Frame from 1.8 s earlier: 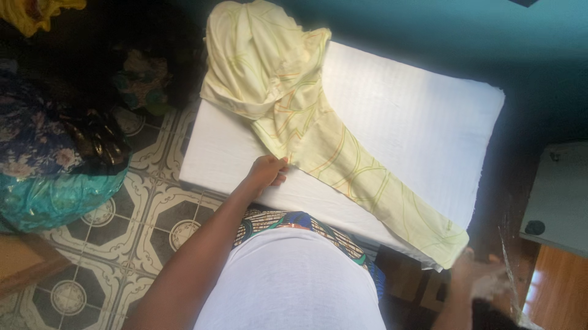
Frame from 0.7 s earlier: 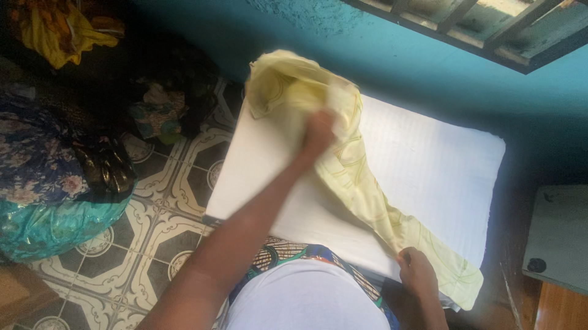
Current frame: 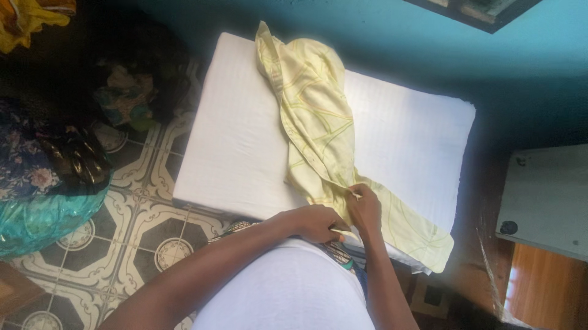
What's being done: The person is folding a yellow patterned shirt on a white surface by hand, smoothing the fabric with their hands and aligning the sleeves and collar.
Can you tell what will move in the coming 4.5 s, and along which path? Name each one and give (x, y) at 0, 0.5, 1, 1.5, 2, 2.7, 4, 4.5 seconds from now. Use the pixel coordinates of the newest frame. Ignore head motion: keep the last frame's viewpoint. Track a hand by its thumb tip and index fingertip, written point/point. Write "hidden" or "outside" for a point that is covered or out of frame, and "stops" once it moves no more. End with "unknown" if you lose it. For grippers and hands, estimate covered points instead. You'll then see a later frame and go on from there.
yellow patterned shirt: (323, 142) (333, 149) (323, 155) (378, 126) (318, 150) (355, 164) (329, 154) (315, 152)
left hand: (342, 241)/(347, 232) (316, 123)/(318, 142) (270, 106)/(274, 109) outside (211, 120)/(215, 128) (339, 134)/(349, 137) (244, 142)/(240, 151) (283, 189)/(283, 180)
right hand: (349, 193)/(352, 190) (328, 212)/(331, 214) (321, 257)/(329, 242) (386, 217)/(386, 196) (337, 223)/(333, 201) (426, 167)/(428, 148) (362, 208)/(358, 193) (310, 207)/(311, 192)

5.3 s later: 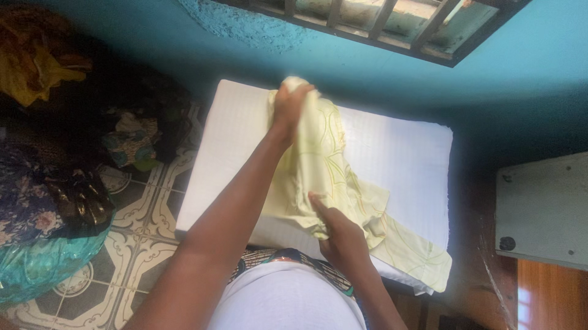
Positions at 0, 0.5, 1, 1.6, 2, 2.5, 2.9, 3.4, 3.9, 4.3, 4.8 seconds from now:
yellow patterned shirt: (322, 174) (320, 180) (331, 169) (314, 172) (312, 171) (315, 174) (320, 181) (313, 172) (316, 165) (310, 165) (315, 167)
left hand: (308, 87)/(310, 85) (284, 111)/(295, 110) (352, 82)/(358, 58) (271, 191)/(272, 182) (299, 212)/(290, 189) (294, 216)/(294, 211) (299, 212)/(298, 211) (289, 174)/(289, 158) (297, 169)/(289, 163) (297, 182)/(296, 169) (299, 185)/(296, 173)
right hand: (327, 238)/(311, 196) (324, 257)/(308, 206) (331, 235)/(329, 187) (325, 215)/(329, 198) (316, 204)/(323, 195) (324, 219)/(325, 200) (314, 235)/(326, 209) (313, 189)/(314, 171) (302, 186)/(309, 172) (316, 183)/(327, 168) (314, 191)/(319, 177)

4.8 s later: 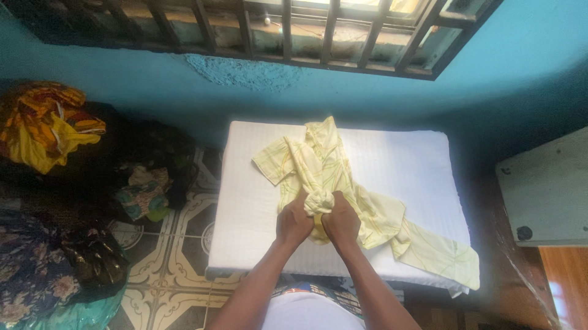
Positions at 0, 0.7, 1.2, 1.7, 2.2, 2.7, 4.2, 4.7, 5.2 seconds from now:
left hand: (315, 206)/(310, 195) (300, 202)/(300, 196) (298, 199)/(298, 198) (301, 205)/(302, 194) (309, 208)/(307, 199) (304, 203)/(298, 195) (308, 204)/(297, 201) (311, 207)/(303, 198) (306, 203)/(300, 195)
right hand: (329, 210)/(331, 196) (313, 209)/(316, 203) (308, 209)/(312, 196) (319, 208)/(318, 195) (325, 208)/(327, 196) (316, 213)/(315, 196) (316, 211)/(319, 201) (312, 207)/(316, 194) (315, 203)/(321, 197)

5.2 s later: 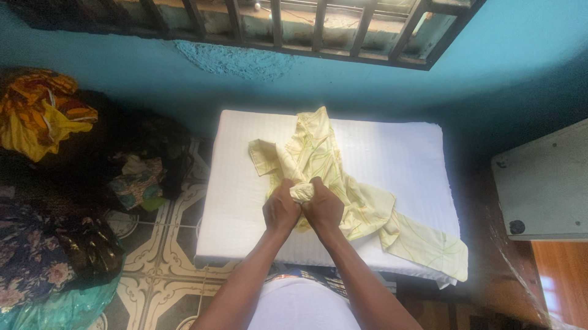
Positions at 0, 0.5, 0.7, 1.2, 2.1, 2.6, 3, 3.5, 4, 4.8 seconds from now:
left hand: (298, 194)/(292, 186) (308, 199)/(302, 190) (298, 193)/(295, 185) (296, 195)/(291, 197) (296, 203)/(297, 190) (290, 192)/(286, 186) (306, 193)/(304, 184) (302, 199)/(302, 188) (306, 200)/(303, 188) (304, 205)/(300, 191)
right hand: (306, 194)/(312, 188) (316, 186)/(329, 183) (307, 193)/(319, 182) (304, 199)/(310, 196) (316, 195)/(320, 189) (311, 201)/(312, 186) (319, 189)/(325, 179) (317, 200)/(322, 189) (321, 204)/(325, 191) (326, 202)/(331, 189)

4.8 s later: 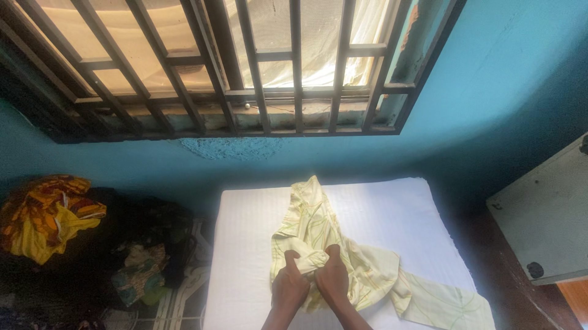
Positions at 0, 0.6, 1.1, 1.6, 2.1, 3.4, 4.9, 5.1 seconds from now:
yellow patterned shirt: (323, 246) (324, 245) (324, 249) (318, 246) (316, 244) (307, 244) (291, 265) (293, 261)
left hand: (302, 272)/(295, 257) (307, 271)/(301, 256) (292, 268)/(288, 256) (298, 267)/(311, 262) (290, 260)/(307, 260) (234, 236)/(244, 241) (241, 289)/(244, 277) (231, 275)/(231, 271)
right hand: (323, 264)/(326, 250) (322, 264)/(324, 252) (304, 273)/(307, 264) (317, 266)/(321, 243) (312, 268)/(316, 247) (373, 220)/(364, 228) (404, 297)/(405, 292) (420, 296)/(420, 295)

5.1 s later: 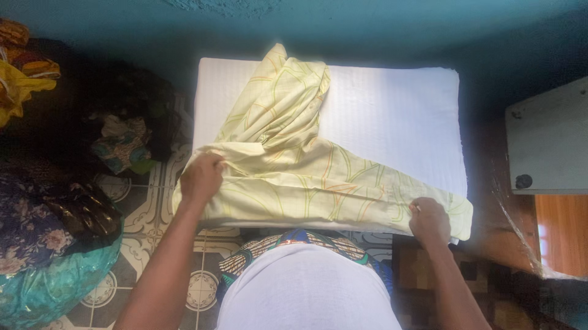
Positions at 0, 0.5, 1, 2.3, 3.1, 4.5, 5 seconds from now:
yellow patterned shirt: (289, 160) (289, 156) (288, 158) (306, 153) (342, 20) (267, 126) (274, 131)
left hand: (222, 166)/(222, 162) (218, 169)/(215, 162) (235, 194)/(233, 181) (239, 180)/(235, 171) outside (251, 170)/(253, 176) (265, 180)/(263, 178)
right hand: (413, 208)/(413, 207) (382, 205)/(388, 197) (431, 203)/(436, 196) (457, 211)/(457, 205) (587, 62)/outside (435, 226)/(436, 220) (420, 204)/(413, 198)

